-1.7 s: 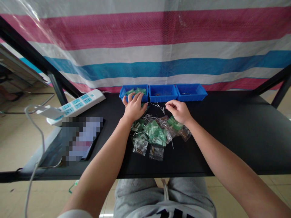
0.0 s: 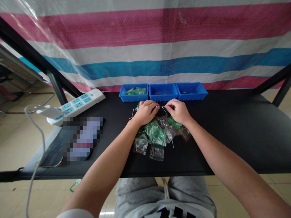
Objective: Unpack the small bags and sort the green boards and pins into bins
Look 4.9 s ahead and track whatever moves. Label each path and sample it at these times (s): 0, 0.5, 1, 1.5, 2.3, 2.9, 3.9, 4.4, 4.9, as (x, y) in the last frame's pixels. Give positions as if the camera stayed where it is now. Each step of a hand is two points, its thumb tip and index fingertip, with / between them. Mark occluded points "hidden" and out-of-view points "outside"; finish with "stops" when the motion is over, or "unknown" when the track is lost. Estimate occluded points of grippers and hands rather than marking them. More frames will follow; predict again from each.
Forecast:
thin silver metal pin: (161, 107) (162, 106) (162, 104) (161, 106) (184, 94) hidden hidden hidden hidden
left hand: (159, 107)/(159, 107) (159, 106)/(159, 107) (159, 105)/(158, 109) (158, 106)/(159, 104) (157, 109)/(158, 107) (155, 109)/(158, 105) (157, 110)/(158, 104) (158, 112)/(158, 110) (158, 113)/(158, 114)
right hand: (166, 106)/(166, 109) (166, 104)/(165, 109) (164, 106)/(164, 104) (165, 106)/(166, 107) (189, 93)/(191, 90) (176, 104)/(174, 102) (167, 108)/(167, 106) (168, 112)/(164, 110) (166, 112)/(165, 112)

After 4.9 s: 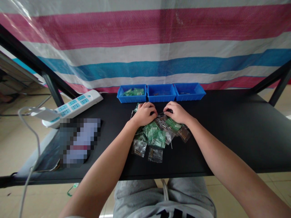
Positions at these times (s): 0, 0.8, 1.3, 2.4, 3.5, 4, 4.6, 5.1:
thin silver metal pin: (161, 113) (160, 107) (160, 106) (184, 93) hidden hidden hidden hidden
left hand: (156, 113)/(156, 115) (157, 106)/(157, 110) (157, 105)/(157, 110) (154, 106)/(156, 105) (154, 116)/(154, 117) (157, 111)/(155, 113) (156, 105)/(157, 107) (157, 106)/(157, 109)
right hand: (165, 112)/(163, 113) (163, 108)/(163, 108) (163, 107)/(163, 109) (188, 92)/(189, 94) (167, 109)/(167, 112) (164, 108)/(166, 114) (164, 105)/(165, 110) (163, 107)/(164, 109)

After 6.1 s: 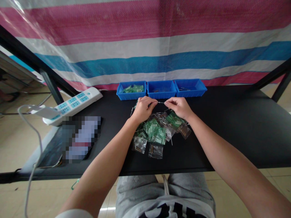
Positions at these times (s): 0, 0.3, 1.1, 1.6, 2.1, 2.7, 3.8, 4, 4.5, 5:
thin silver metal pin: (161, 102) (165, 96) (185, 89) hidden hidden hidden hidden hidden hidden hidden
thin silver metal pin: hidden hidden hidden hidden (161, 109) (161, 104) (161, 103) (161, 103) (187, 87) hidden
right hand: (164, 104)/(165, 107) (169, 97)/(170, 101) (184, 90)/(184, 89) (168, 110)/(167, 109) (164, 108)/(164, 109) (163, 103)/(164, 106) (164, 103)/(163, 106) (164, 103)/(164, 105) (190, 89)/(190, 91) (182, 95)/(181, 97)

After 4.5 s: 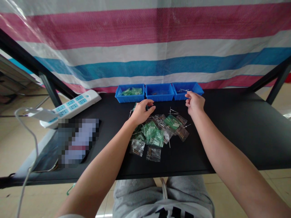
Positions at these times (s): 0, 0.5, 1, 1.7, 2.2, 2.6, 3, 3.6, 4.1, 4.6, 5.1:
thin silver metal pin: hidden hidden hidden (162, 114) (159, 109) (159, 108) (160, 104) (159, 105) (159, 106) (159, 105) (181, 88)
left hand: (154, 107)/(154, 103) (154, 109)/(155, 107) (145, 107)/(145, 106) (151, 109)/(156, 108) (158, 108)/(159, 110) (156, 107)/(157, 109) (155, 105)/(156, 105) (156, 105)/(155, 111) (156, 106)/(155, 106) (152, 107)/(155, 104) (148, 106)/(148, 102)
right hand: (188, 92)/(188, 94) (179, 97)/(179, 100) (172, 107)/(170, 111) (165, 113)/(163, 113) (161, 109)/(159, 111) (160, 108)/(159, 108) (163, 103)/(164, 108) (162, 106)/(163, 106) (162, 104)/(163, 109) (161, 107)/(165, 109) (182, 90)/(183, 95)

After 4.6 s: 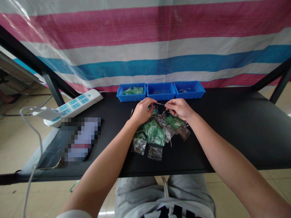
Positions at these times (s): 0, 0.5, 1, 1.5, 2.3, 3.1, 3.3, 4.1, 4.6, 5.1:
thin silver metal pin: (161, 104) (183, 87) (183, 90) hidden hidden hidden hidden hidden hidden hidden
thin silver metal pin: hidden hidden hidden (146, 101) (160, 106) (160, 105) (160, 105) (164, 101) (188, 88) hidden
left hand: (153, 106)/(156, 103) (149, 105)/(149, 101) (140, 105)/(143, 99) (142, 104)/(144, 102) (155, 105)/(156, 108) (157, 105)/(156, 110) (156, 105)/(157, 107) (156, 107)/(157, 100) (157, 107)/(157, 101) (152, 106)/(154, 103)
right hand: (163, 106)/(167, 108) (183, 89)/(184, 94) (186, 88)/(184, 93) (179, 89)/(176, 98) (164, 102)/(166, 109) (163, 107)/(164, 108) (163, 109)/(163, 107) (167, 103)/(168, 103) (188, 90)/(189, 93) (187, 89)/(188, 92)

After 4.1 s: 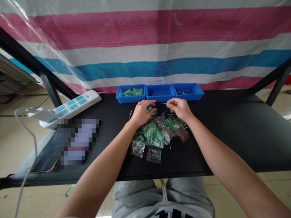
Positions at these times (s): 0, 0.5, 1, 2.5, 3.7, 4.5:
thin silver metal pin: (163, 103) (187, 90) hidden hidden hidden hidden
small clear bag with green board: (152, 112) (152, 112) (152, 112) (153, 112) (162, 104) (160, 105)
left hand: (155, 109)/(156, 102) (156, 109)/(156, 103) (151, 108)/(154, 104) (154, 112)/(151, 110) (155, 101)/(154, 102) (155, 107)/(156, 107)
right hand: (166, 105)/(168, 105) (187, 93)/(188, 96) (186, 91)/(187, 94) (164, 111)/(162, 109) (167, 104)/(165, 103) (164, 105)/(164, 104)

